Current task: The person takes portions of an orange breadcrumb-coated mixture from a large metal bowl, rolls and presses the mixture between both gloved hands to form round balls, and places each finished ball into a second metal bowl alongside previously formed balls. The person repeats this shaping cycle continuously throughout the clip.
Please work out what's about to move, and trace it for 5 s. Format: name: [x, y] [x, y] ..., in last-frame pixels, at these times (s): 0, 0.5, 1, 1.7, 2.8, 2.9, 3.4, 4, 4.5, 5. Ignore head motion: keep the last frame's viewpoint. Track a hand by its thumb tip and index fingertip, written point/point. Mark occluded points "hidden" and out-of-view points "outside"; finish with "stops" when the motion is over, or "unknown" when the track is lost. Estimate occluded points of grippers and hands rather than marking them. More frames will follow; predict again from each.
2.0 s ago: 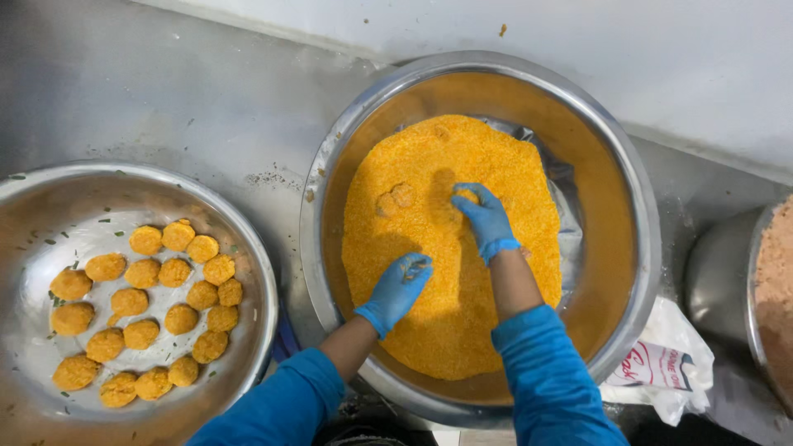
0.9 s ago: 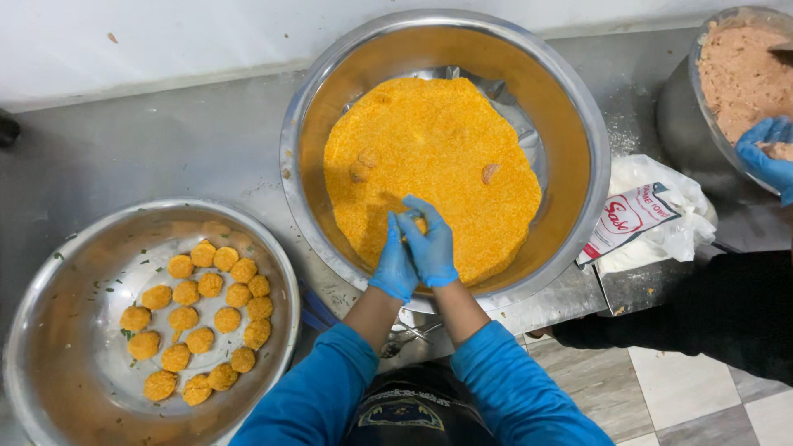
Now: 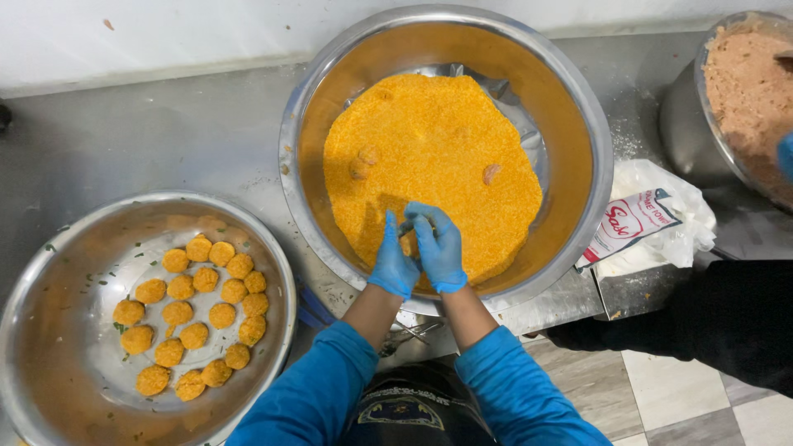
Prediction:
breadcrumb-coated ball: [410, 242] [424, 238] [432, 244] [421, 230] hidden hidden hidden [429, 242] [426, 252] [436, 237]
left hand: [388, 221]/[411, 225] [421, 232]/[424, 211] [423, 226]/[433, 224] [431, 230]/[429, 211] [407, 218]/[453, 222] [404, 219]/[438, 223] [411, 215]/[449, 216] [425, 218]/[436, 222] [427, 215]/[432, 229] [409, 227]/[428, 212]
right hand: [424, 218]/[418, 210] [435, 216]/[423, 208] [452, 220]/[432, 214] [441, 217]/[426, 205] [432, 226]/[433, 225] [435, 226]/[434, 231] [424, 241]/[422, 238] [473, 228]/[452, 221] [468, 235]/[454, 226] [448, 215]/[452, 202]

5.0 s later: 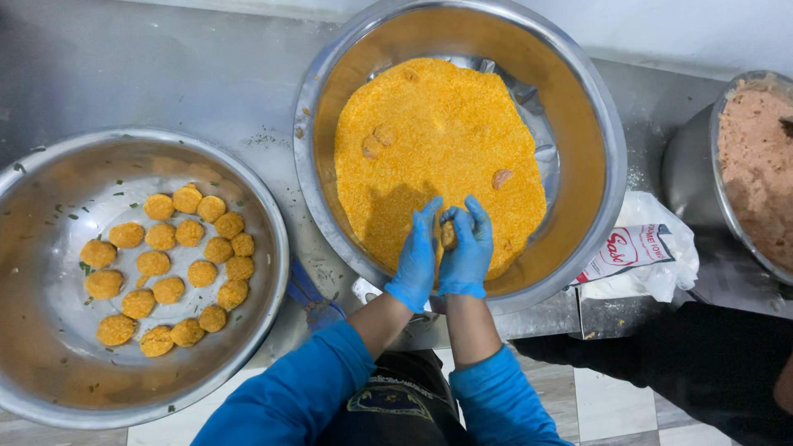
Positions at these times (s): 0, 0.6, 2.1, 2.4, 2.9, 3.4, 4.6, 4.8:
breadcrumb-coated ball: [447, 233] [434, 238] [260, 225] [116, 222] [123, 214] [130, 206] stops
left hand: [418, 218]/[437, 205] [410, 204]/[444, 210] [267, 205]/[270, 195] [152, 211]/[134, 200] [138, 200]/[104, 186] [321, 208]/[317, 196] [389, 192]/[378, 182] [392, 196]/[377, 181]
right hand: [459, 212]/[465, 200] [464, 224]/[468, 203] [452, 261]/[451, 246] [440, 264]/[441, 249] [433, 270]/[437, 255] [415, 231]/[424, 207] [391, 159]/[373, 129] [393, 165]/[385, 138]

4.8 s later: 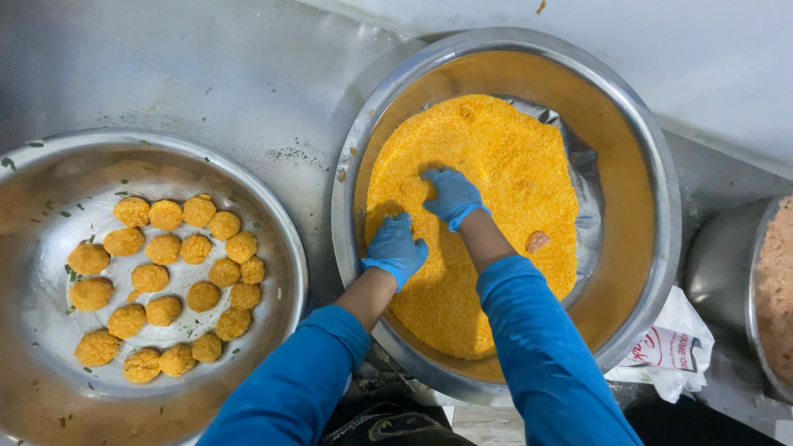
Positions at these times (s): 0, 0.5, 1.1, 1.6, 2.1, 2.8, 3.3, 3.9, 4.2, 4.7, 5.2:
breadcrumb-coated ball: hidden [442, 264] [432, 271] [452, 286] [446, 285] [452, 288] [443, 289] [460, 289] [445, 292] [454, 295] [463, 299]
left hand: [420, 241]/[406, 219] [421, 236]/[441, 245] [416, 232]/[439, 244] [439, 261]/[455, 250] [446, 251]/[454, 261] [452, 261]/[464, 259] [424, 249]/[446, 261] [433, 258]/[458, 256] [447, 251]/[457, 267] [436, 252]/[461, 269] [441, 256]/[466, 258]
right hand: [427, 206]/[424, 175] [459, 266]/[468, 234] [457, 271]/[458, 256] [475, 265]/[455, 254] [489, 284]/[468, 263] [487, 283]/[470, 266] [474, 291]/[483, 267] [493, 270]/[475, 255] [506, 297]/[494, 273] [477, 296]/[480, 277] [498, 281]/[480, 266]

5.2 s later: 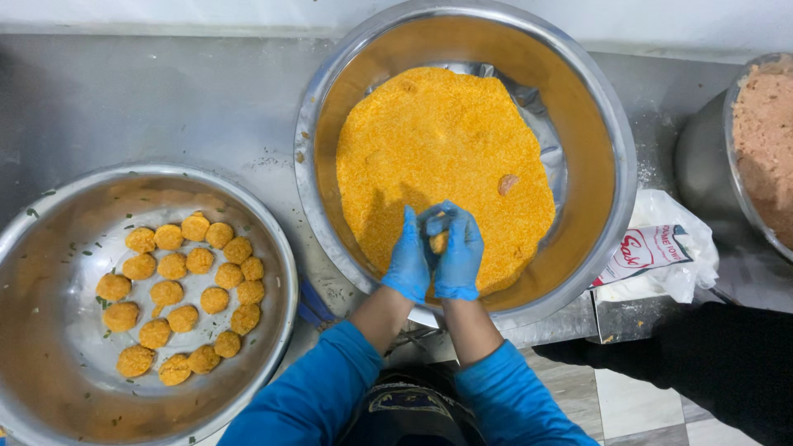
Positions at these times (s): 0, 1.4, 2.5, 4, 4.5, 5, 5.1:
breadcrumb-coated ball: [437, 242] [441, 242] [449, 236] [98, 338] stops
left hand: [410, 211]/[436, 208] [436, 214]/[442, 216] [439, 207]/[452, 214] [66, 325]/[55, 301] [384, 233]/[381, 222] [386, 210]/[359, 184] [385, 211]/[355, 188]
right hand: [461, 215]/[446, 209] [483, 229]/[460, 218] [491, 244]/[483, 233] [419, 288]/[421, 270] [407, 229]/[420, 198] [363, 182]/[365, 139] [361, 180]/[359, 140]

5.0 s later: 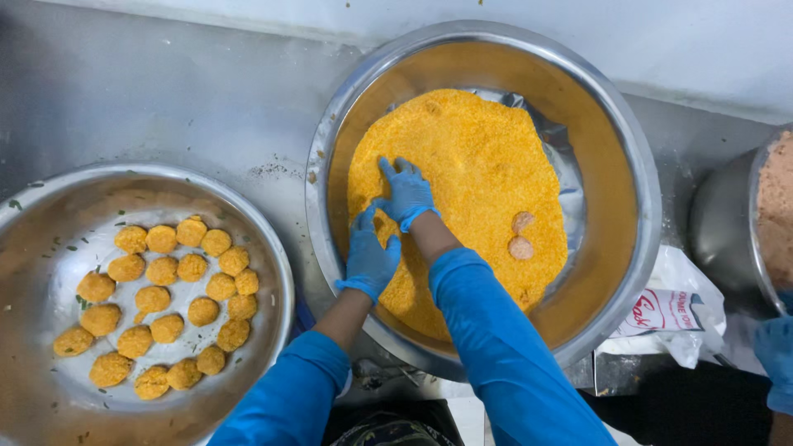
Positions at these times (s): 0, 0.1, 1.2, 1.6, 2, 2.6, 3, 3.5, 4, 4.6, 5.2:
breadcrumb-coated ball: hidden hidden [428, 267] [429, 244] [438, 281] [436, 282] [439, 280] [443, 277] [443, 282] hidden hidden
left hand: [395, 236]/[370, 206] [393, 236]/[365, 208] [453, 269]/[452, 259] [412, 252]/[444, 257] [440, 256]/[448, 270] [429, 246]/[439, 265] [427, 257]/[447, 249] [443, 255]/[452, 253] [422, 255]/[440, 247] [424, 247]/[461, 258] [425, 254]/[460, 263]
right hand: [374, 203]/[382, 158] [372, 200]/[375, 158] [471, 270]/[449, 259] [447, 260]/[449, 246] [475, 275]/[456, 258] [473, 274]/[466, 256] [450, 265]/[458, 242] [475, 279]/[471, 259] [462, 266]/[448, 265] [448, 286]/[452, 274] [461, 278]/[460, 269]

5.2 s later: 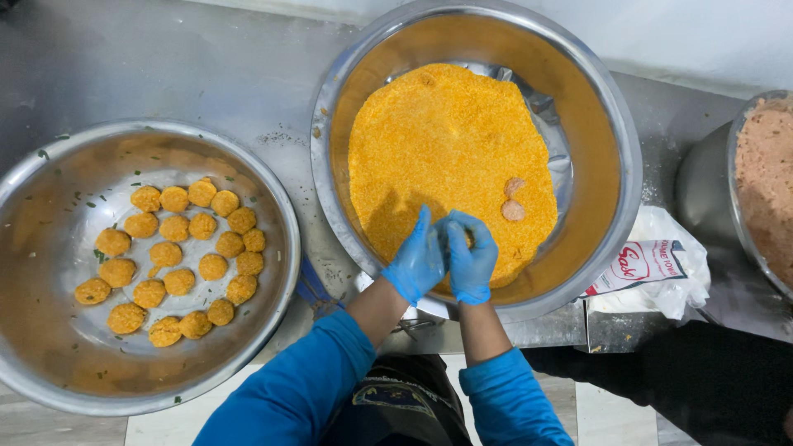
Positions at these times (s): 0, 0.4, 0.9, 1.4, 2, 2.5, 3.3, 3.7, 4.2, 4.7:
breadcrumb-coated ball: hidden hidden [445, 239] [451, 240] [447, 244] [420, 224] [143, 233] [134, 236] [121, 240] [121, 240]
left hand: [422, 209]/[455, 217] [439, 210]/[466, 221] [437, 213]/[454, 215] [444, 217]/[458, 218] [447, 219]/[457, 223] [419, 189]/[433, 197] [156, 235]/[155, 230] [127, 222]/[120, 227] [407, 257]/[405, 242] [448, 262]/[438, 242]
right hand: [455, 225]/[455, 218] [453, 233]/[453, 229] [498, 233]/[470, 215] [497, 235]/[475, 217] [489, 232]/[484, 216] [502, 223]/[483, 215] [432, 261]/[428, 248] [422, 261]/[423, 250] [461, 243]/[482, 222] [505, 205]/[507, 200]

